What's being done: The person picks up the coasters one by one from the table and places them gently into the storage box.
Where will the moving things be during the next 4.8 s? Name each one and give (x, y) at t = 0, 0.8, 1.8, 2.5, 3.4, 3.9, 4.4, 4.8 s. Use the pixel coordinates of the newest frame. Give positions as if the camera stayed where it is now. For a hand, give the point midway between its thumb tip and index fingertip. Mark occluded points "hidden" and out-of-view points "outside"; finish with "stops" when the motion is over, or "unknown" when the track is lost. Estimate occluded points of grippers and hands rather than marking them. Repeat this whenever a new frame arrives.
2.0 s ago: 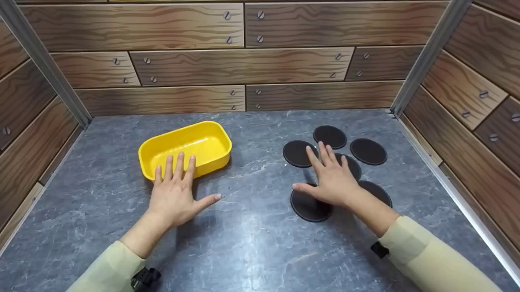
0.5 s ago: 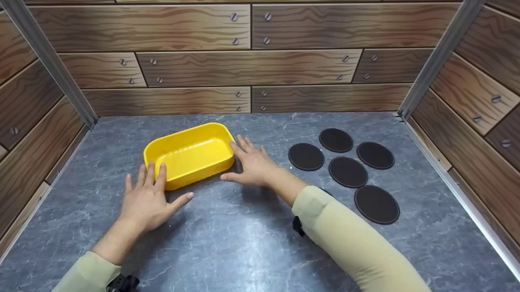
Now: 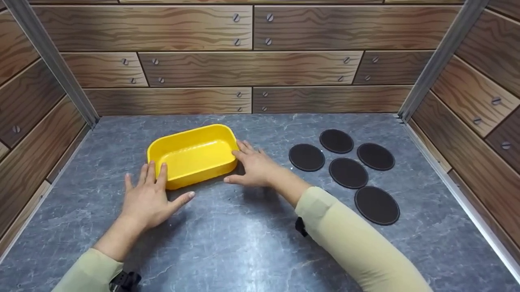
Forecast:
yellow plastic storage box: (193, 156) (219, 165) (234, 186) hidden (242, 194) stops
left hand: (188, 181) (207, 188) (219, 215) unknown
right hand: (237, 168) (265, 187) (285, 217) unknown

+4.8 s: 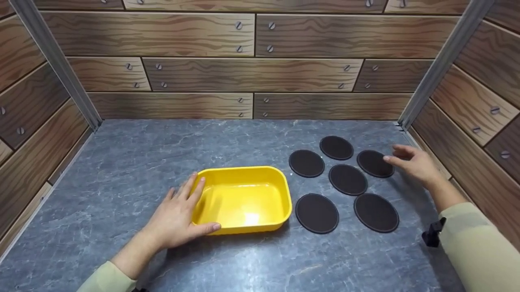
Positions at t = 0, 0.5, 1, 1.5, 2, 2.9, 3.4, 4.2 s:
round black coaster: (375, 163) (375, 163) (375, 163) (375, 163) (376, 161) (334, 146) (280, 165) (240, 191)
right hand: (391, 156) (384, 161) (382, 164) (381, 166) (384, 163) (348, 144) (297, 161) (254, 186)

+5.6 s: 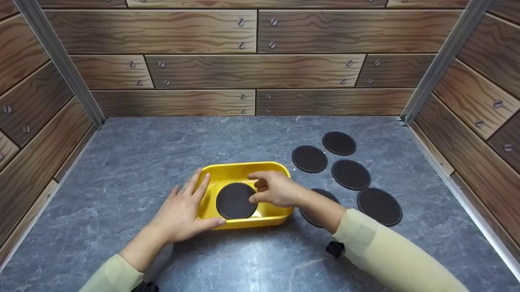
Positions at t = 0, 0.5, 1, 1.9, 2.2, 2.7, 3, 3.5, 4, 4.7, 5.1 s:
round black coaster: (379, 207) (379, 207) (379, 207) (379, 207) (379, 207) (380, 206) (380, 206) (380, 207) (381, 205) (384, 203) (389, 201)
right hand: (257, 191) (279, 172) (345, 160) (387, 189) (387, 193) (384, 199) (383, 201) (382, 203) (384, 202) (387, 200) (393, 194)

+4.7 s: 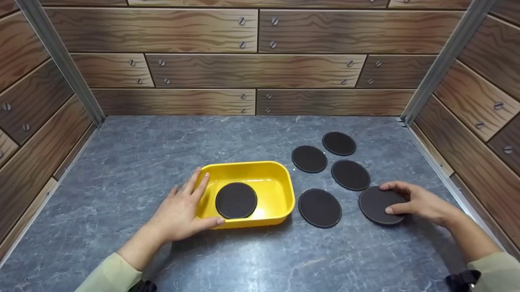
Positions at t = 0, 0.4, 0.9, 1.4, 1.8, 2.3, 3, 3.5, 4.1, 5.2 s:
round black coaster: (383, 204) (388, 202) (369, 187) (334, 175) (302, 171) (259, 177) (240, 191) (238, 196) stops
right hand: (386, 201) (392, 195) (378, 183) (346, 173) (314, 169) (272, 175) (253, 186) (252, 192) (252, 195) (325, 148)

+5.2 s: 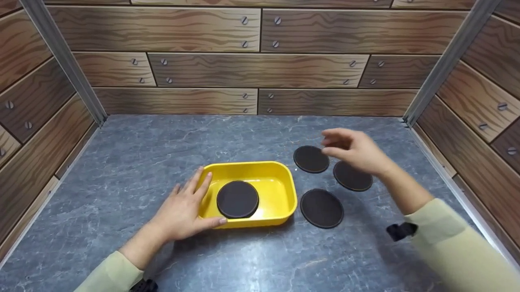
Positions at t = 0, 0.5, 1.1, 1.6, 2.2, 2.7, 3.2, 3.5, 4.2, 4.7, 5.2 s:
round black coaster: (353, 176) (353, 176) (353, 176) (353, 176) (353, 175) (352, 176) (353, 175) (354, 174) (356, 174) (361, 173) (356, 165)
right hand: (327, 148) (358, 143) (365, 157) (361, 166) (359, 171) (357, 174) (356, 175) (358, 173) (361, 172) (371, 171) (368, 164)

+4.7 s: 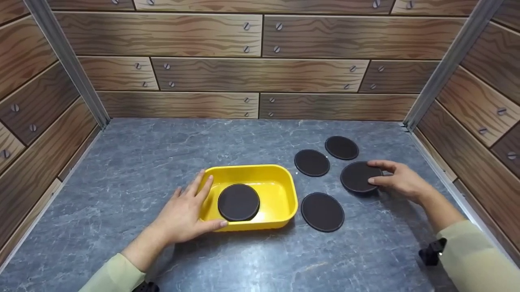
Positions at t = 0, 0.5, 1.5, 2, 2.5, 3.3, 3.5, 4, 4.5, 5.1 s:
round black coaster: (362, 177) (356, 168) (306, 170) (274, 179) (253, 191) (242, 197) (240, 199) stops
right hand: (372, 175) (368, 168) (320, 168) (289, 175) (267, 186) (257, 193) (255, 195) (255, 192) (279, 173) (319, 176)

